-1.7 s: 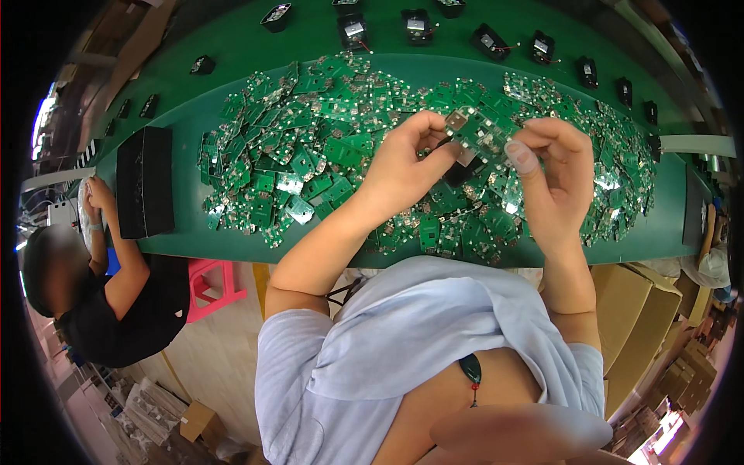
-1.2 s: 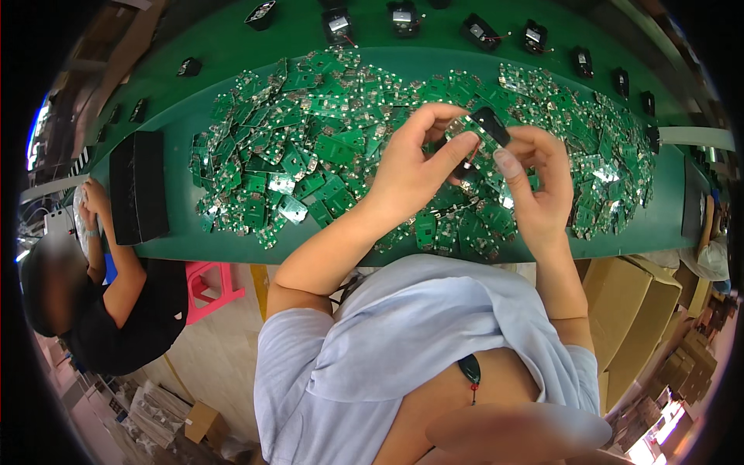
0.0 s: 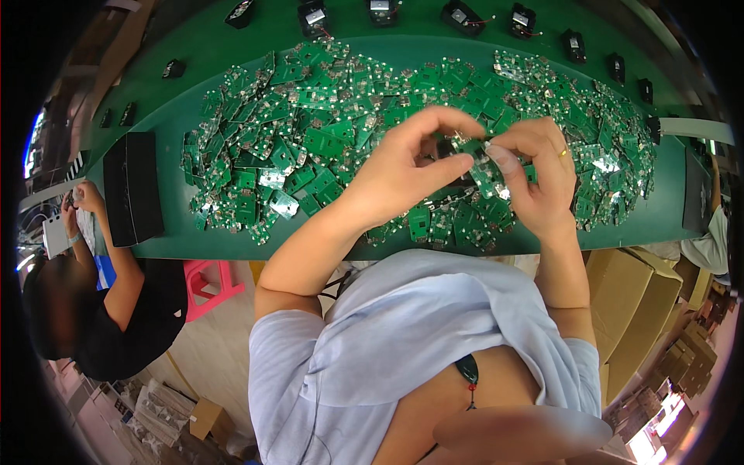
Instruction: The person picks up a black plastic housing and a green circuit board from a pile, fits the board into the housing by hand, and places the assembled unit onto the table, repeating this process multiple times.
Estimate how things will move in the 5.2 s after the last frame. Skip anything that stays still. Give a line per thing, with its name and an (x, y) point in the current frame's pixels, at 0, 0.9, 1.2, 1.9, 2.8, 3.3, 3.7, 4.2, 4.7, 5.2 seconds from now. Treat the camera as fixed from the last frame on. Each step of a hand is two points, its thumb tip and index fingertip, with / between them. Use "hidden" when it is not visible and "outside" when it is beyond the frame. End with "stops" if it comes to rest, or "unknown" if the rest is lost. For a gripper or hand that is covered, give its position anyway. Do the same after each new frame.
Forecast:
black plastic housing: (456, 157) (450, 146) (450, 145) (443, 140) (464, 130) (463, 136) (473, 137) (469, 135) (462, 36) outside
green circuit board: (484, 169) (474, 150) (477, 148) (466, 138) (461, 166) (480, 149) (474, 135) (469, 130) (458, 33) outside
black plastic housing: (313, 17) (313, 17) (313, 17) (313, 17) (313, 17) (313, 17) (313, 17) (313, 17) (313, 17) (278, 38)
left hand: (472, 163)/(476, 141) (458, 147)/(471, 116) (461, 154)/(470, 122) (459, 149)/(462, 120) (464, 134)/(462, 115) (459, 136)/(443, 123) (473, 151)/(446, 125) (468, 142)/(447, 116) (433, 30)/(423, 21) (279, 30)/(273, 17)
right hand: (493, 150)/(501, 141) (505, 177)/(499, 155) (502, 183)/(496, 161) (476, 154)/(482, 142) (485, 177)/(497, 149) (491, 159)/(492, 151) (485, 147)/(491, 140) (480, 145)/(482, 134) (476, 29)/(476, 30) outside

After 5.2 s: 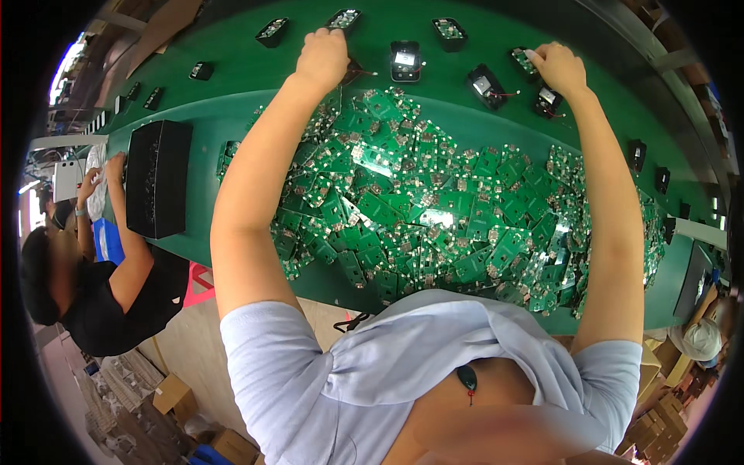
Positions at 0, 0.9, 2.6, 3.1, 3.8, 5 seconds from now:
black plastic housing: (524, 63) (530, 80) (530, 80) (530, 80) (530, 80) hidden
green circuit board: (524, 60) (530, 76) (530, 76) (530, 76) (530, 76) hidden
black plastic housing: (346, 69) (392, 153) (507, 266) (541, 270) (534, 280) (521, 284)
green circuit board: hidden hidden (571, 218) (584, 238) (550, 238) (519, 278)
left hand: (346, 55)/(343, 40) (381, 126)/(378, 110) (493, 229)/(501, 212) (513, 220)/(519, 212) (522, 229)/(522, 211) (526, 254)/(530, 246)
right hand: (528, 59)/(537, 63) (480, 170)/(476, 144) (570, 246)/(582, 222) (589, 261)/(595, 239) (562, 263)/(571, 243) (530, 264)/(540, 263)

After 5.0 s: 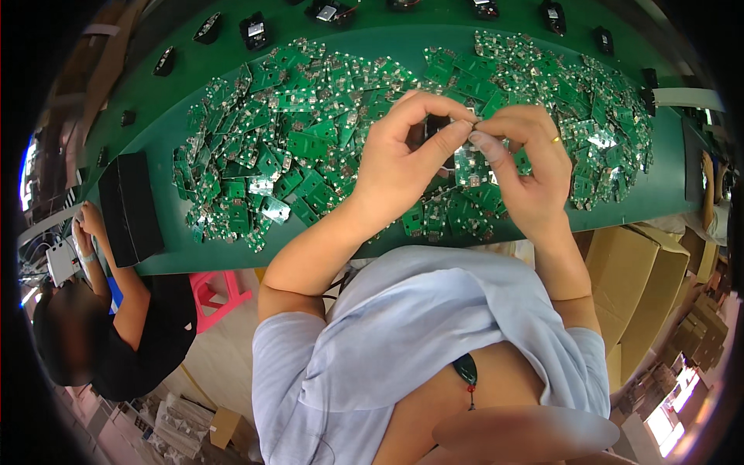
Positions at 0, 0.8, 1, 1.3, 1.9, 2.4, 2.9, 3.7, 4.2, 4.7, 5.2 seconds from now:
black plastic housing: (437, 130) (431, 133) (427, 140) (429, 135) (437, 106) (449, 127) (446, 125) (445, 118) (445, 108) (434, 28) outside
green circuit board: (471, 157) (470, 143) (467, 145) (463, 138) (453, 108) (446, 153) (458, 148) (452, 112) (449, 99) (432, 26) outside
black plastic housing: (255, 31) (255, 31) (255, 31) (255, 31) (255, 31) (255, 31) (255, 31) (255, 31) (255, 31) (255, 31) (230, 50)
left hand: (465, 126)/(468, 117) (448, 122)/(460, 104) (451, 124)/(463, 105) (453, 126)/(460, 87) (442, 107)/(430, 75) (447, 136)/(452, 108) (445, 126)/(438, 97) (449, 129)/(431, 98) (444, 113)/(428, 85) (418, 37)/(405, 12) (228, 46)/(220, 34)
right hand: (479, 139)/(487, 130) (483, 147)/(489, 133) (487, 149)/(485, 134) (497, 163)/(484, 137) (472, 139)/(486, 98) (467, 174)/(483, 132) (480, 162)/(472, 148) (476, 143)/(467, 116) (468, 123)/(463, 106) (450, 21)/(446, 15) outside

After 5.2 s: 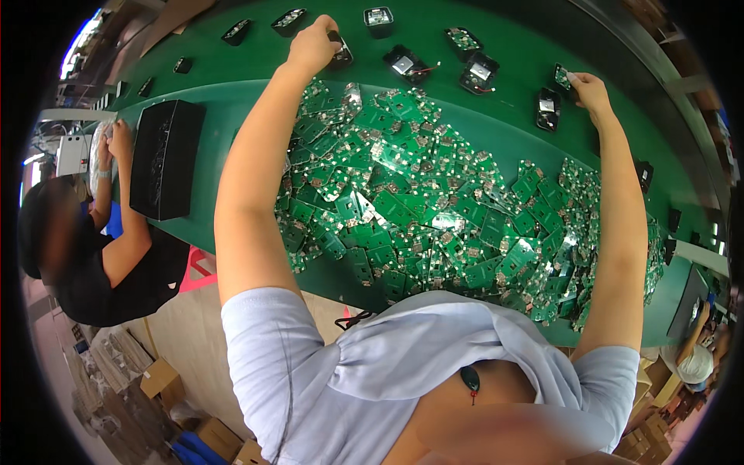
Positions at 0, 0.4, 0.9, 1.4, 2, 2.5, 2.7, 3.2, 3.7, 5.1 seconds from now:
black plastic housing: (337, 50) (423, 104) (433, 176) (495, 250) (513, 258) (519, 259) (517, 261) (524, 276) (517, 290) (510, 282)
green circuit board: hidden hidden (510, 191) (529, 212) (546, 248) (547, 241) (540, 242) (528, 266) (527, 287) (526, 264)
left hand: (336, 44)/(333, 28) (411, 82)/(398, 63) (412, 149)/(414, 132) (479, 215)/(483, 200) (504, 219)/(503, 205) (506, 226)/(499, 208) (509, 227)/(501, 206) (526, 255)/(529, 227) (527, 263)/(531, 258) (520, 250)/(529, 238)
right hand: (565, 69)/(569, 71) (461, 117)/(477, 79) (511, 188)/(518, 172) (540, 214)/(540, 204) (554, 262)/(577, 248) (555, 252)/(575, 239) (550, 254)/(570, 241) (536, 263)/(546, 259) (536, 272)/(547, 271) (526, 271)/(534, 264)

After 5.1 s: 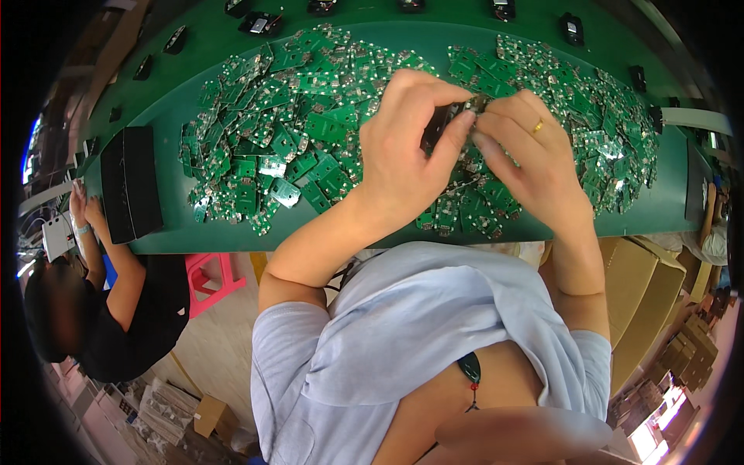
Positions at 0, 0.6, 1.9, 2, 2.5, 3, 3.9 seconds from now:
black plastic housing: (444, 126) (446, 117) (473, 125) (472, 117) outside outside outside
green circuit board: (474, 121) (493, 113) (474, 117) (471, 109) outside outside outside
black plastic housing: (260, 24) (260, 24) (260, 24) (260, 24) (260, 24) (245, 29) (241, 120)
left hand: (463, 113)/(463, 92) (444, 109)/(444, 76) (479, 138)/(461, 105) (474, 124)/(458, 97) outside (243, 28)/(238, 23) (241, 114)/(235, 95)
right hand: (485, 139)/(486, 121) (523, 121)/(543, 91) (500, 141)/(490, 124) (484, 134)/(479, 115) outside/(474, 3) outside (322, 59)/(304, 53)

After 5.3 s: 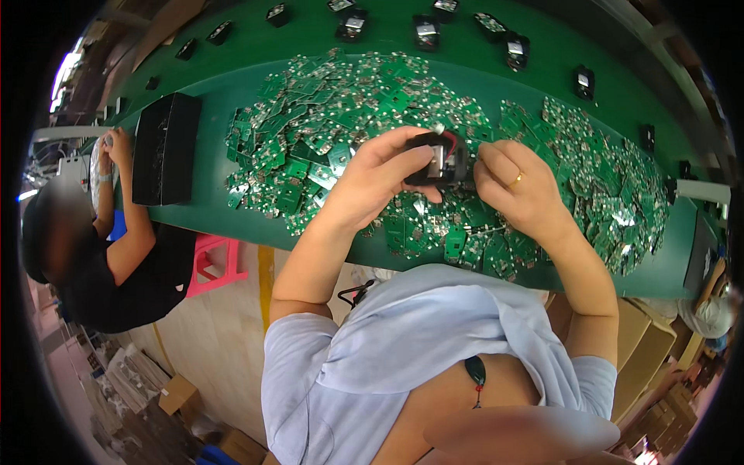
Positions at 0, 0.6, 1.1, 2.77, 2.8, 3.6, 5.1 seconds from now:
black plastic housing: (435, 159) (485, 157) (495, 172) (490, 191) (491, 190) (508, 184) (507, 179)
green circuit board: (470, 172) (554, 161) (542, 153) (519, 219) (520, 220) (525, 187) (505, 210)
left hand: (423, 146)/(441, 133) (487, 156)/(477, 146) (499, 173)/(487, 154) (520, 202)/(524, 192) (520, 202)/(523, 192) (520, 189)/(519, 163) (504, 192)/(512, 167)
right hand: (486, 181)/(486, 173) (578, 185)/(590, 173) (567, 182)/(586, 171) (535, 210)/(544, 201) (536, 211)/(544, 201) (535, 209)/(543, 202) (515, 223)/(524, 198)

